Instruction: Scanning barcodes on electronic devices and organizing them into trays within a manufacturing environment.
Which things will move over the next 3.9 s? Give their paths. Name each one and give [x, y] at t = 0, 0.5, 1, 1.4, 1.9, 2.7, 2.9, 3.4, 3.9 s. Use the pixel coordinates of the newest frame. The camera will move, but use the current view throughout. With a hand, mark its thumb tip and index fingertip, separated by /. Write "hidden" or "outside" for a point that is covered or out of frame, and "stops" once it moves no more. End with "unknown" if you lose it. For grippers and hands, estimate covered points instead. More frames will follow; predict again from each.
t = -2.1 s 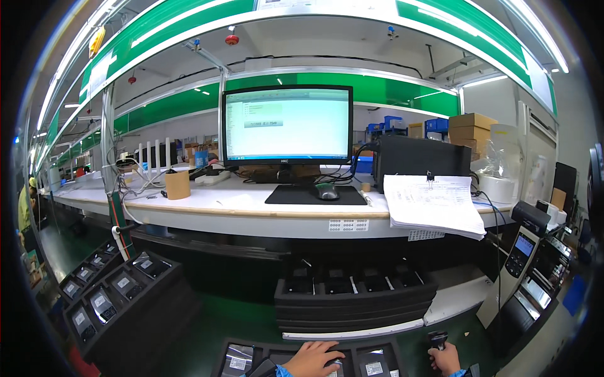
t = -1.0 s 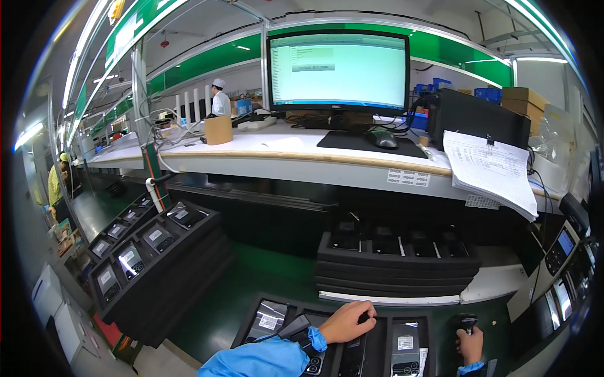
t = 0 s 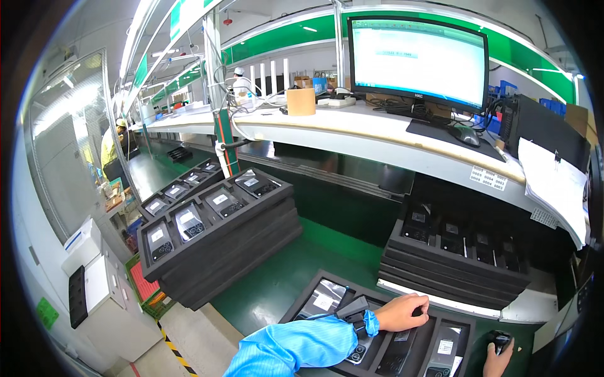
black handheld barcode scanner: [499, 346] [495, 354] [495, 354] [495, 354] [497, 353] [386, 352] [447, 357] [498, 357] [495, 358]
smartphone with barcode sticker: [360, 343] [360, 343] [360, 343] [360, 343] [360, 343] [360, 343] [358, 336] [355, 337] [361, 329]
white printed label: hidden hidden hidden [424, 349] [415, 361] stops
left hand: [424, 318]/[420, 312] [426, 315]/[420, 310] [429, 319]/[424, 315] [417, 314]/[417, 310] [420, 330]/[424, 320] [384, 307]/[384, 307] [385, 315]/[383, 310] [386, 309]/[383, 304] [379, 305]/[377, 299]

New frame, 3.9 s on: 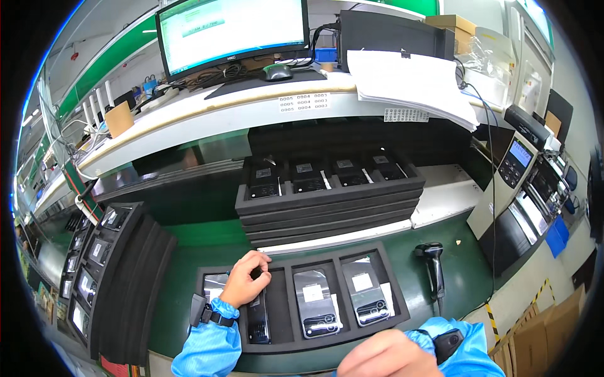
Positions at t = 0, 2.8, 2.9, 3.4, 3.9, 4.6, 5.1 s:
black handheld barcode scanner: [433, 270] [433, 270] [433, 270] [433, 270] [429, 247] [277, 324] [453, 269]
smartphone with barcode sticker: [258, 309] [262, 314] [262, 312] [277, 312] [291, 301] stops
smartphone with barcode sticker: [215, 290] [215, 290] [215, 290] [215, 290] [226, 314] [234, 303] [236, 303]
white printed label: hidden [456, 248] [362, 271] [310, 308] stops
left hand: [269, 276]/[264, 271] [269, 275]/[264, 274] [265, 272]/[262, 271] [278, 270]/[276, 271] [231, 268]/[229, 262] [221, 276]/[218, 268] [198, 297]/[197, 279]
right hand: outside [451, 256]/[445, 258] [351, 300]/[350, 302] [383, 281]/[387, 265] [429, 252]/[429, 240] [285, 325]/[280, 314] [446, 278]/[448, 275]

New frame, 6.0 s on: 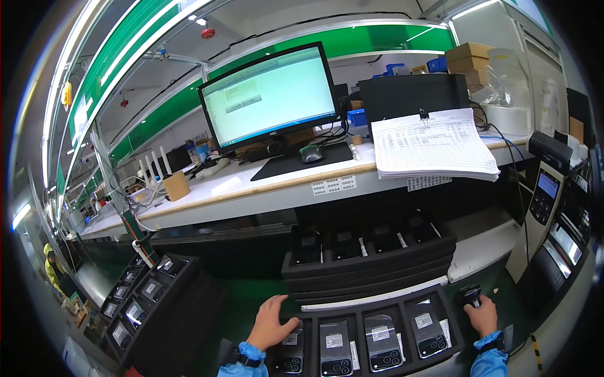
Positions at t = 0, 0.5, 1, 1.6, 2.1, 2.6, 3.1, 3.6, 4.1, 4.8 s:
black foam phone tray: [359, 339] [359, 339] [359, 339] [359, 339] [359, 339] [359, 339] [359, 339] [358, 345] [355, 344] [367, 255]
smartphone with barcode sticker: [289, 351] [296, 352] [286, 351] [285, 351] [292, 348] [297, 350] [291, 348] [292, 352] [303, 241] [303, 241]
white printed label: hidden hidden hidden hidden hidden [547, 268] [298, 354] [318, 245] stops
left hand: [296, 322]/[284, 298] [310, 327]/[299, 313] [295, 318]/[290, 313] [295, 317]/[290, 316] [301, 314]/[288, 315] [305, 313]/[298, 307] [302, 313]/[294, 304] [306, 325]/[294, 305] [264, 357]/[260, 338] [269, 286]/[260, 266]
right hand: [468, 307]/[476, 303] [470, 307]/[477, 303] [471, 306]/[477, 304] [473, 302]/[482, 289] unknown

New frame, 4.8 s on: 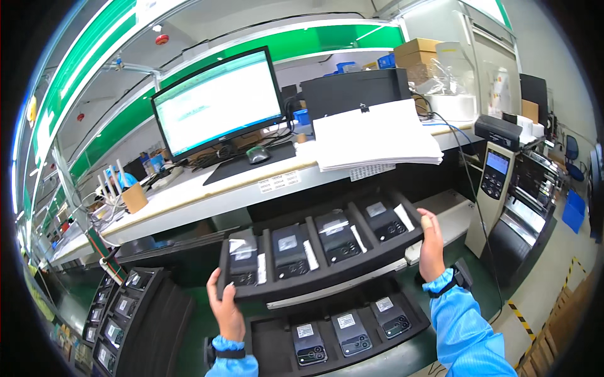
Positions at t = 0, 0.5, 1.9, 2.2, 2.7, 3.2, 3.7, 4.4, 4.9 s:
black handheld barcode scanner: hidden hidden [424, 302] [436, 288] [428, 281] [428, 284] [430, 281] [430, 284] [423, 282]
black foam phone tray: [317, 245] [320, 233] [315, 226] stops
black foam phone tray: hidden hidden [183, 277] [183, 277] [183, 277] [188, 272] [197, 275] [209, 281] [201, 327]
left hand: [231, 287]/[220, 269] [241, 261]/[238, 254] [391, 294]/[391, 282] [386, 298]/[386, 287] [250, 326]/[252, 326] [221, 296]/[209, 283] [215, 297]/[206, 292] [198, 322]/[196, 315] [161, 374]/[161, 366]
right hand: [426, 217]/[417, 212] [410, 205]/[403, 206] [423, 300]/[425, 300] [437, 288]/[440, 289] [429, 288]/[435, 286] [430, 293]/[437, 292] [432, 293]/[436, 291] [433, 290]/[437, 289] [424, 290]/[432, 288]

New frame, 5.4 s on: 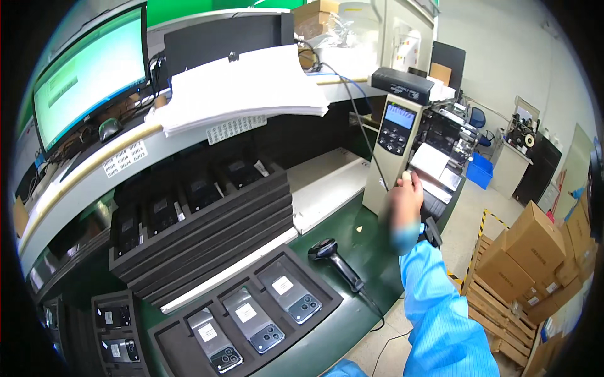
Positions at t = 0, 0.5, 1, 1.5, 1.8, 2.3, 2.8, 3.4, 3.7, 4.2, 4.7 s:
black handheld barcode scanner: [338, 263] [338, 263] [338, 263] [338, 263] [338, 263] [297, 300] [308, 295] [323, 250] [322, 252] [316, 256] [314, 257]
white printed label: [429, 161] [400, 209] [325, 268] [302, 291] hidden hidden hidden hidden hidden hidden hidden
left hand: outside [278, 289]/[275, 275] [289, 272]/[282, 261] [275, 266]/[267, 260] [286, 273]/[279, 257] [240, 298]/[237, 287] [262, 298]/[257, 280] [256, 287]/[250, 278] [250, 287]/[242, 280] [250, 285]/[241, 280] [246, 280]/[241, 279]
right hand: [401, 176]/[404, 172] [392, 217]/[387, 224] [337, 282]/[335, 289] [318, 297]/[332, 299] [336, 258]/[348, 235] [300, 301]/[303, 261] [315, 288]/[309, 261] [331, 251]/[329, 227] [329, 254]/[329, 229] [324, 252]/[327, 228] [324, 253]/[328, 230]

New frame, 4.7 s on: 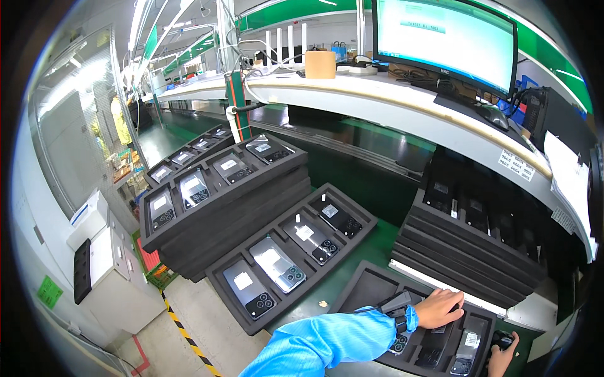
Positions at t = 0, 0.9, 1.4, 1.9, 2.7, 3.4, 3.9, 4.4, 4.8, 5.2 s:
black handheld barcode scanner: [500, 344] [503, 344] [500, 352] [500, 352] [500, 352] [421, 342] [483, 359] [498, 351] stops
left hand: [461, 312]/[456, 306] [457, 302]/[457, 305] [455, 304]/[459, 304] [445, 309]/[454, 307] [442, 323]/[453, 310] [416, 300]/[417, 297] [416, 313]/[424, 302] [424, 299]/[421, 292] [423, 299]/[420, 291] [422, 298]/[416, 286]

